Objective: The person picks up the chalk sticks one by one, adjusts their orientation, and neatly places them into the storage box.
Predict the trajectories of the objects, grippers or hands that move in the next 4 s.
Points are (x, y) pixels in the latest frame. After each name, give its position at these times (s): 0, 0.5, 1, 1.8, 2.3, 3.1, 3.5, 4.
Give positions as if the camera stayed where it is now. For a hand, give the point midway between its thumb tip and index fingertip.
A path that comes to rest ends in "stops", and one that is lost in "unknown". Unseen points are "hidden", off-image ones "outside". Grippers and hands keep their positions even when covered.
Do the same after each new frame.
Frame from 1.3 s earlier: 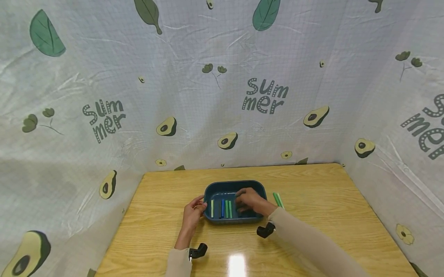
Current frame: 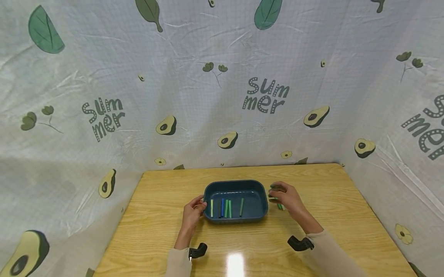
right hand: (267, 188) (278, 192) (286, 196) (284, 200) stops

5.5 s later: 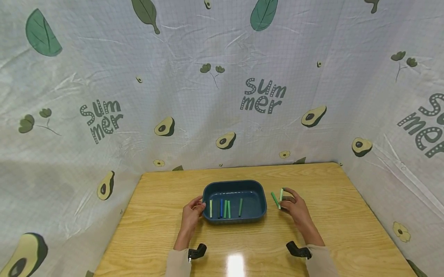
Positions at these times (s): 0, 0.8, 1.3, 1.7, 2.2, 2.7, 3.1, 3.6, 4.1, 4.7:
pale green chalk stick: (281, 196) (267, 192) (254, 191) (246, 194) (240, 198) (237, 204) (236, 207) stops
right hand: (279, 194) (266, 186) (253, 185) (244, 188) (238, 192) (235, 200) (235, 202) (239, 194) (250, 188) (264, 186)

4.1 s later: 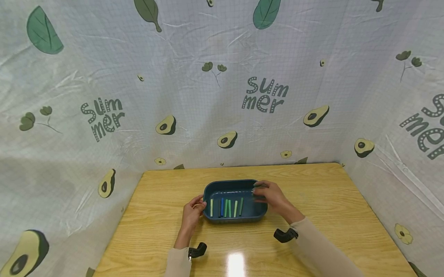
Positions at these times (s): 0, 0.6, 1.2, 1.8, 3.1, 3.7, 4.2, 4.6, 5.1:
right hand: (251, 188) (265, 186) (279, 188) (286, 192) (277, 199) (275, 199) (278, 197) (281, 198) (283, 198)

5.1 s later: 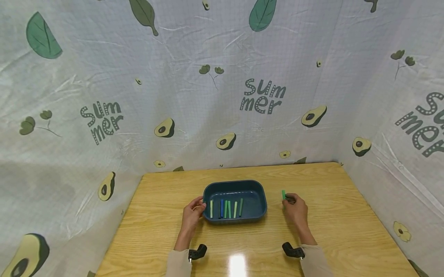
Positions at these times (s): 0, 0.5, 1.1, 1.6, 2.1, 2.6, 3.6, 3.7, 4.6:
green chalk stick: (284, 199) (282, 199) (280, 197) (271, 190) (255, 193) (246, 194) (235, 202) (234, 203) (231, 209)
right hand: (282, 197) (280, 196) (278, 191) (269, 184) (255, 186) (244, 188) (233, 197) (233, 198) unknown

